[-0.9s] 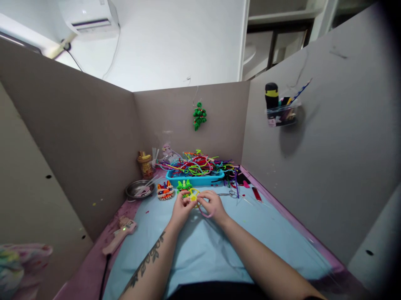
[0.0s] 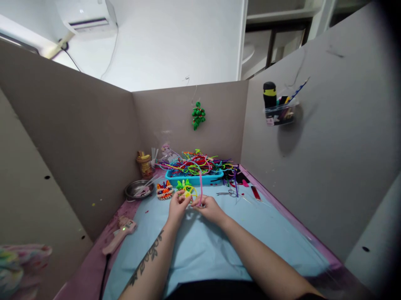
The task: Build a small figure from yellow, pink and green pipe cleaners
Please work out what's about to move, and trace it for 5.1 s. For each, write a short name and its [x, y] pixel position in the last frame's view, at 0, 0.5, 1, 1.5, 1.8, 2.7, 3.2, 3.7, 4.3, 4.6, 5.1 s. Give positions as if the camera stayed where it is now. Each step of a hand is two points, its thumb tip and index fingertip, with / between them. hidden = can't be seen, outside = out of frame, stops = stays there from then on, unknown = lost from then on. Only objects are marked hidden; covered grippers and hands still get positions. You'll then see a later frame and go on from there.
yellow and pink pipe cleaner figure: [190, 195] [199, 204] [195, 196] [197, 199] [197, 192] [194, 193] [194, 193] [194, 194] [198, 196] stops
left hand: [192, 197]/[185, 193] [200, 205]/[195, 198] [195, 199]/[190, 194] [197, 202]/[194, 195] [193, 198]/[189, 190] [194, 197]/[193, 197] [195, 198]/[194, 199] [193, 199]/[192, 196] [195, 203]/[199, 202] stops
right hand: [193, 207]/[191, 207] [201, 194]/[200, 196] [199, 197]/[199, 197] [197, 199]/[199, 202] [202, 192]/[201, 195] [197, 195]/[196, 198] [197, 198]/[198, 194] [196, 200]/[198, 200] [198, 200]/[198, 196] [198, 198]/[199, 200] [199, 195]/[200, 199]

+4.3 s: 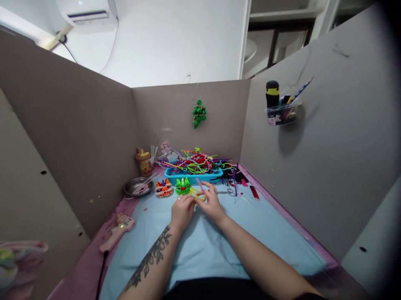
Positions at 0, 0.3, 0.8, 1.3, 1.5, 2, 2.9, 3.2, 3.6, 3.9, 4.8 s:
yellow and pink pipe cleaner figure: [197, 195] [196, 195] [196, 196] [197, 195] [195, 196] [195, 197] [190, 192] stops
left hand: [194, 202]/[197, 201] [195, 202]/[196, 201] [195, 200]/[196, 202] [191, 197]/[189, 192] [196, 200]/[195, 197] [198, 204]/[197, 202] [192, 198]/[192, 198] [193, 200]/[194, 200] [195, 202]/[196, 202] [195, 201]/[195, 202] [195, 198]/[192, 197]
right hand: [197, 199]/[198, 194] [197, 196]/[198, 198] [198, 194]/[199, 197] [201, 192]/[202, 195] [199, 195]/[201, 198] [198, 196]/[200, 198] [204, 192]/[210, 184] [197, 196]/[197, 200] [197, 198]/[200, 203] [196, 198]/[199, 202] [197, 197]/[195, 196]

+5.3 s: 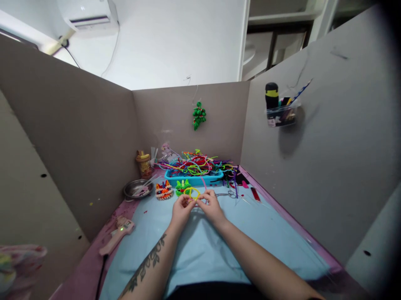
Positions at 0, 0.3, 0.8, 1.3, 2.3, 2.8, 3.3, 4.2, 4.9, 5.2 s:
right hand: [197, 199]/[197, 200] [196, 200]/[196, 204] [198, 197]/[198, 199] [204, 192]/[203, 191] [200, 194]/[199, 198] [197, 198]/[197, 202] [206, 191]/[205, 184] [202, 195]/[202, 194] [201, 196]/[203, 195] [197, 201]/[197, 198]

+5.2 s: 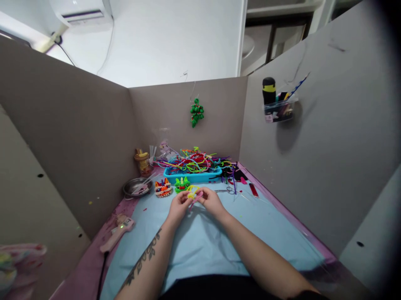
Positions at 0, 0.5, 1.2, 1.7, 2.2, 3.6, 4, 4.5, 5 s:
yellow and pink pipe cleaner figure: [193, 194] [190, 191] [177, 189] [187, 192] [186, 191] [194, 198] [195, 198] [188, 194] [193, 196]
left hand: [194, 198]/[191, 194] [193, 199]/[190, 193] [182, 193]/[178, 191] [194, 197]/[190, 194] [188, 193]/[187, 194] [194, 198]/[194, 201] [196, 199]/[195, 202] [192, 196]/[189, 198] [195, 198]/[192, 197]
right hand: [196, 197]/[196, 194] [197, 198]/[197, 188] [190, 231]/[189, 234] [187, 205]/[192, 201] [193, 209]/[194, 206] [197, 199]/[195, 198] [195, 200]/[196, 201] [194, 199]/[196, 204] [198, 193]/[197, 190]

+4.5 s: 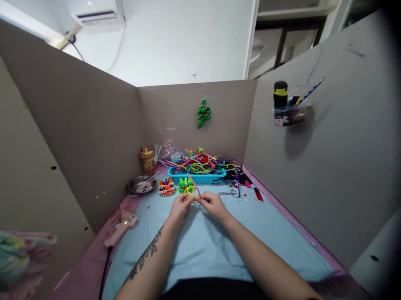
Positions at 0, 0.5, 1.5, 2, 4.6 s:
yellow and pink pipe cleaner figure: [192, 194] [198, 197] [197, 198] [201, 194] [206, 189]
left hand: [196, 197]/[193, 198] [200, 199]/[196, 198] [199, 199]/[195, 197] [201, 202]/[195, 193] [202, 206]/[202, 200]
right hand: [198, 199]/[200, 205] [203, 194]/[201, 191] [200, 199]/[201, 201] [206, 194]/[205, 196] [210, 189]/[209, 193]

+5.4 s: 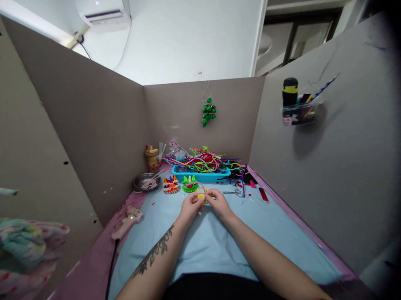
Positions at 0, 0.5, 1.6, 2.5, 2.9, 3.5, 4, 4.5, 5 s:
left hand: [206, 198]/[203, 196] [204, 196]/[200, 193] [206, 199]/[200, 191] [205, 200]/[203, 195] [204, 201]/[200, 190] [206, 199]/[199, 187] [206, 199]/[203, 199] [206, 199]/[205, 199] [206, 199]/[200, 196]

